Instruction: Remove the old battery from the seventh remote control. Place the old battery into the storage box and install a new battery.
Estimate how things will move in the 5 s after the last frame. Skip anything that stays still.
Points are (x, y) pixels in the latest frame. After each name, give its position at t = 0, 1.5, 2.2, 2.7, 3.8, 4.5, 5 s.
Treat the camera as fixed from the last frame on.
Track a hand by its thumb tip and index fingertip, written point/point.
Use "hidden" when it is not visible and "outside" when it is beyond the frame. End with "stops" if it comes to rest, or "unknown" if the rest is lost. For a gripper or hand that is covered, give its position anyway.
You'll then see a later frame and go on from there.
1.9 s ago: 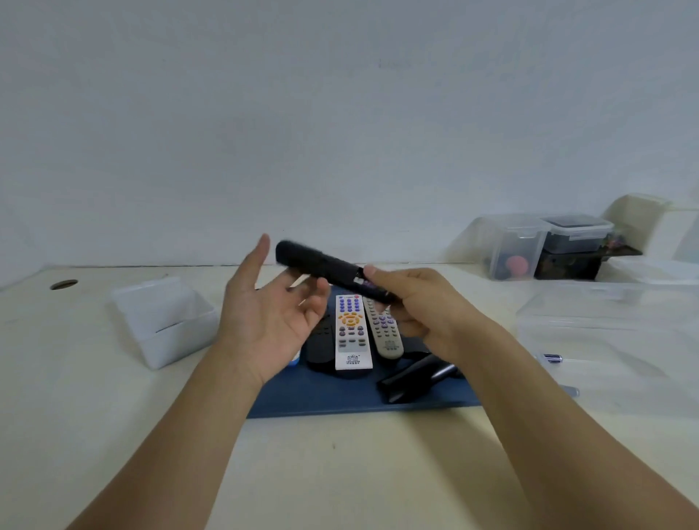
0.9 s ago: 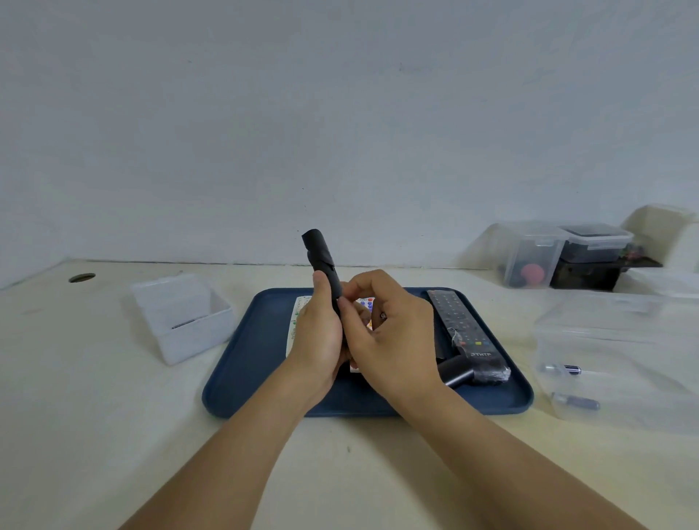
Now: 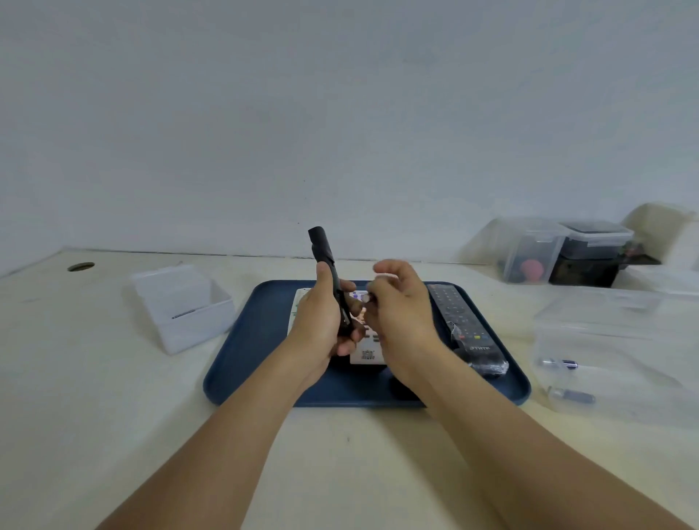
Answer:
slim black remote control: (331, 280) (425, 265) (527, 304) (537, 305) (325, 280) (366, 293) (360, 285)
purple AAA battery: (560, 364) (560, 364) hidden hidden hidden (400, 293) (387, 291)
left hand: (324, 261)/(356, 291) (453, 309)/(430, 310) (571, 365)/(542, 352) (578, 368)/(549, 352) (319, 280)/(360, 284) (359, 283)/(393, 299) (359, 285)/(386, 291)
right hand: (375, 290)/(373, 273) (587, 328)/(583, 347) (564, 377)/(559, 385) (566, 362)/(582, 380) (371, 287)/(352, 283) (366, 277)/(379, 287) (351, 284)/(360, 303)

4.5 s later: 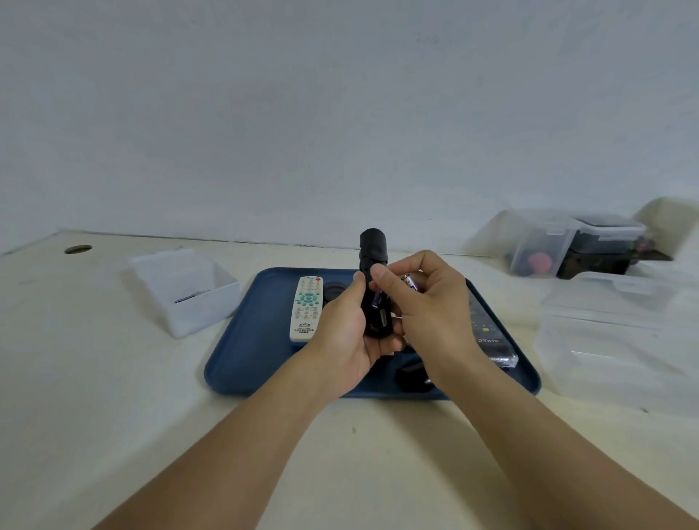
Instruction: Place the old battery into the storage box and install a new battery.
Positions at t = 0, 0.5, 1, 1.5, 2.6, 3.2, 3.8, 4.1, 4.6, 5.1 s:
slim black remote control: (375, 282) (368, 273) (370, 269) (357, 260) (376, 269) (363, 259) (375, 264) (376, 263) (360, 260) (365, 263)
purple AAA battery: (410, 283) (397, 280) (385, 277) (373, 274) hidden (373, 282) (368, 300) (363, 306) (361, 301) (360, 296)
purple AAA battery: hidden hidden (409, 285) (422, 286) (432, 276) (418, 281) (419, 285) (410, 293) (408, 287) (405, 282)
left hand: (367, 271)/(402, 289) (367, 274)/(395, 281) (354, 258)/(387, 275) (345, 259)/(377, 269) (376, 271)/(395, 281) (358, 268)/(376, 276) (372, 267)/(386, 281) (370, 270)/(386, 282) (361, 266)/(378, 271) (368, 272)/(383, 273)
right hand: (376, 265)/(388, 275) (359, 271)/(369, 292) (364, 282)/(384, 288) (369, 287)/(365, 297) (380, 286)/(410, 290) (369, 291)/(374, 276) (375, 278)/(369, 278) (367, 286)/(360, 283) (392, 259)/(387, 269) (397, 258)/(380, 267)

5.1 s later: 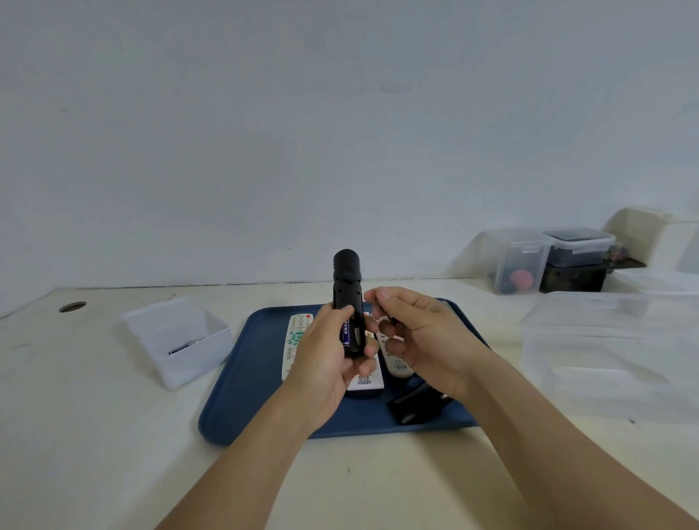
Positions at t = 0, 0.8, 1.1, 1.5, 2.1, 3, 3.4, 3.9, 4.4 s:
black remote battery cover: (418, 404) (418, 404) (418, 404) (418, 404) (418, 404) (430, 408) (428, 383) (366, 330) (361, 334)
purple AAA battery: (345, 333) (343, 324) (347, 325) (352, 327) (360, 329) (348, 332) (345, 330) hidden hidden
purple AAA battery: (384, 318) (363, 324) (363, 325) (363, 326) (369, 329) (357, 333) (353, 330) hidden hidden
left hand: (351, 309)/(367, 308) (340, 306)/(362, 306) (347, 318)/(356, 306) (361, 313)/(377, 303) (377, 338)/(385, 308) (336, 297)/(371, 313) (327, 295)/(367, 311) (367, 308)/(367, 284) (362, 312)/(364, 302)
right hand: (377, 295)/(361, 304) (352, 328)/(358, 323) (347, 340)/(346, 333) (359, 335)/(366, 307) (449, 399)/(436, 366) (447, 414)/(425, 389) (430, 386)/(422, 358) (373, 323)/(374, 324) (365, 321)/(369, 326)

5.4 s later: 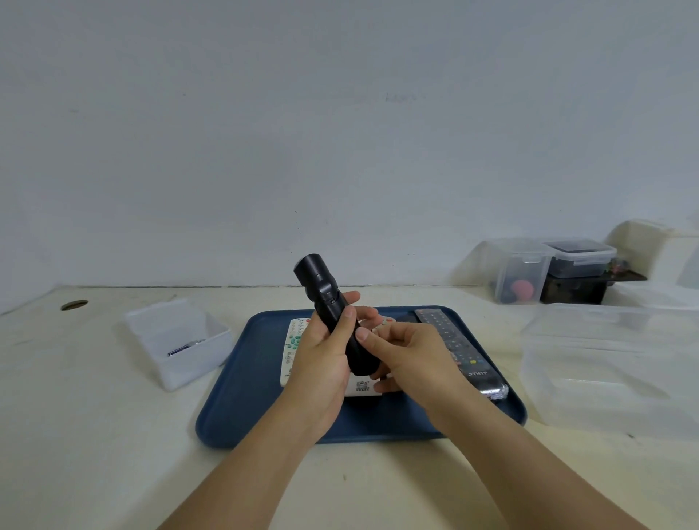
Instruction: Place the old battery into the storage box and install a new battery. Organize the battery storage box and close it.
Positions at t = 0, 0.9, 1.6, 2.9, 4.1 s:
slim black remote control: (333, 308) (326, 314) (321, 347) (263, 363) (263, 363)
black remote battery cover: (355, 344) (340, 331) (326, 350) hidden hidden
small white battery box: (179, 343) (179, 343) (179, 343) (177, 332) (331, 331)
left hand: (350, 307)/(361, 294) (323, 286)/(348, 299) (282, 305)/(285, 313) (151, 339)/(161, 321) (348, 322)/(331, 305)
right hand: (358, 329)/(362, 353) (338, 327)/(335, 352) (336, 348)/(369, 368) (256, 332)/(264, 335) (337, 363)/(345, 294)

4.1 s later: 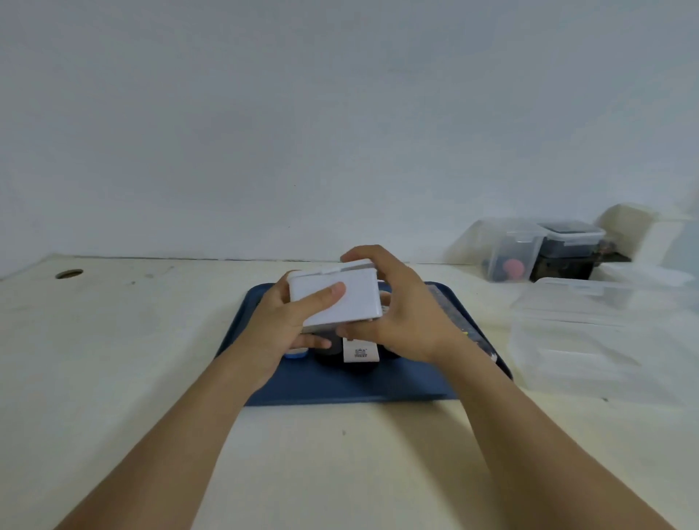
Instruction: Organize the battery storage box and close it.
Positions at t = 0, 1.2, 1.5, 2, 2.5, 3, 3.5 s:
small white battery box: (334, 297) (340, 295) (206, 292) (130, 321) outside outside hidden
clear plastic hinged box: (592, 341) (614, 326) (411, 270) (207, 307) (209, 258) (194, 227) (170, 296)
left hand: (351, 289)/(332, 275) (349, 321)/(332, 269) (204, 319)/(191, 275) (202, 371)/(142, 239) (242, 297)/(205, 232) (198, 277)/(151, 202) (143, 352)/(105, 309)
right hand: (338, 329)/(347, 264) (598, 274)/(591, 263) (416, 199)/(396, 207) (250, 241)/(235, 240) (264, 242)/(256, 221) (292, 268)/(272, 195) (269, 277)/(239, 241)

